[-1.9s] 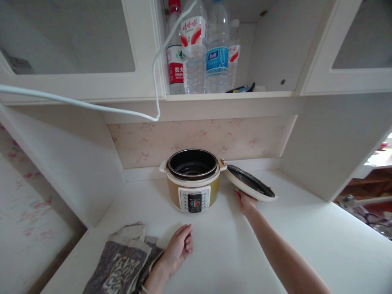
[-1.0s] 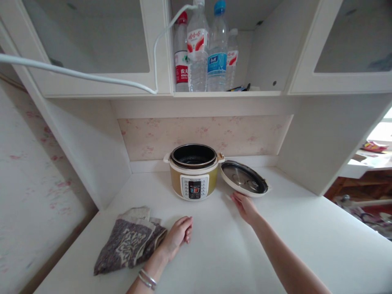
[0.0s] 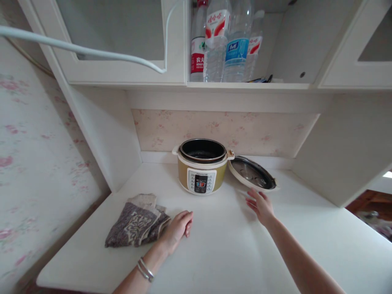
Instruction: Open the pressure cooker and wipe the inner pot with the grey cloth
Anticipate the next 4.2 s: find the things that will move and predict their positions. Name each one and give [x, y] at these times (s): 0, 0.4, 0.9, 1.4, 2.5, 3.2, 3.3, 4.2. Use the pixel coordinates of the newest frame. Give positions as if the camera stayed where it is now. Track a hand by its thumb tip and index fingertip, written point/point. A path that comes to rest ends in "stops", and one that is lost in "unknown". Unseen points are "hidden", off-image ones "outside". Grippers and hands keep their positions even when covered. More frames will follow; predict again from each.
grey patterned cloth: [137, 222] [137, 222] [146, 215] [213, 221] [239, 218] [240, 217] [239, 216] [231, 211]
gold inner pot with black lining: [203, 151] [203, 151] [203, 151] [203, 151] [205, 148] [183, 132] [172, 137] [142, 184]
left hand: [193, 213]/[191, 223] [175, 194]/[175, 202] [148, 200]/[147, 204] [186, 155]/[183, 162] [193, 146]/[190, 143] [162, 133]/[161, 128] [146, 140]/[144, 135] [124, 189]/[120, 187]
right hand: [250, 189]/[255, 190] [178, 216]/[176, 209] [133, 242]/[130, 221] [217, 245]/[209, 222] [241, 236]/[238, 218] [236, 233]/[236, 214] [237, 233]/[235, 215] [243, 226]/[232, 212]

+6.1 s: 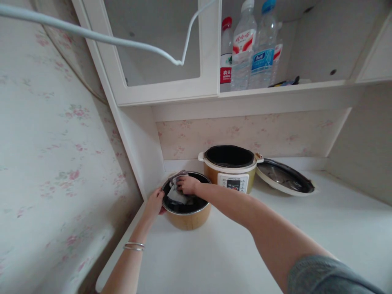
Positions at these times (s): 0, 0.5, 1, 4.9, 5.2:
grey patterned cloth: [177, 189] [180, 201] [178, 190] hidden [178, 189]
right hand: [182, 193]/[180, 194] [175, 208]/[177, 205] [170, 186]/[167, 190] unknown

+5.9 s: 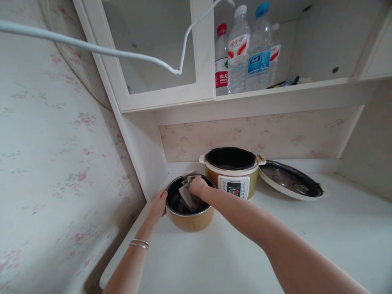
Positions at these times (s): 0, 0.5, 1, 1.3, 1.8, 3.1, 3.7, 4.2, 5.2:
grey patterned cloth: [189, 191] [209, 168] [236, 186] [213, 193] [200, 201] stops
gold inner pot with black lining: [190, 203] [189, 203] [189, 203] [182, 200] [176, 194] [178, 195] [176, 195] [176, 193] [175, 191]
left hand: [167, 191]/[169, 190] [165, 190]/[168, 188] [170, 204]/[170, 203] [166, 203]/[166, 206] [184, 198]/[183, 203] [175, 199]/[182, 195] [163, 201]/[166, 200] [178, 189]/[181, 185] [188, 193]/[190, 189]
right hand: [192, 191]/[190, 194] [219, 169]/[215, 161] [246, 196]/[247, 185] [220, 210]/[220, 191] [201, 212]/[203, 197] [202, 213]/[205, 192] [198, 214]/[202, 193] [197, 215]/[200, 193] [195, 214]/[199, 193]

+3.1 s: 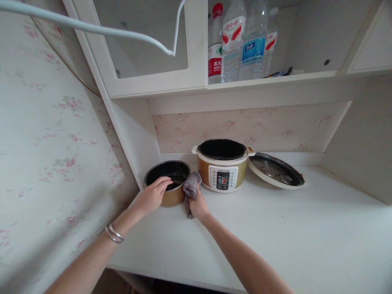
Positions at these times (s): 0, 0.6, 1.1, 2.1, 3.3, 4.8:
left hand: [165, 186]/[173, 182] [155, 188]/[158, 188] [169, 177]/[172, 173] [179, 181]/[181, 178] [175, 182]/[176, 188] [166, 174]/[169, 170]

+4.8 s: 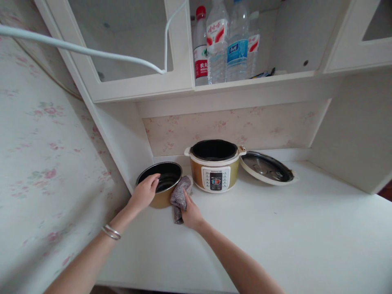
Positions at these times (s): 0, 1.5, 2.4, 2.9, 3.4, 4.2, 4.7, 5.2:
grey patterned cloth: [180, 195] [199, 200] [195, 146] [227, 147] [207, 152] [211, 154] [229, 145] [223, 145]
gold inner pot with black lining: [160, 184] [170, 177] stops
right hand: [183, 209]/[184, 187] [210, 193]/[193, 194] [228, 207]/[226, 216] [229, 210]/[219, 205] [229, 213]/[222, 214] [228, 213]/[224, 215] [229, 214]/[226, 217] [229, 215]/[226, 218]

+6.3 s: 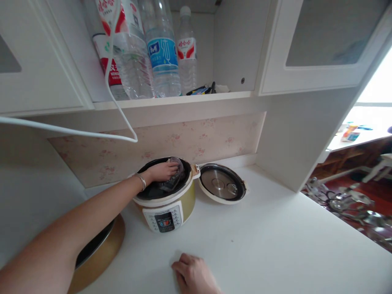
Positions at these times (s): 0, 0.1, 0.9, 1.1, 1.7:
grey patterned cloth: [172, 174] [165, 172] [177, 171] [171, 170] [161, 188]
left hand: [169, 178]/[172, 183] [164, 174]/[166, 178] [183, 162]/[183, 163] [179, 159]/[176, 159] [154, 186]/[157, 189]

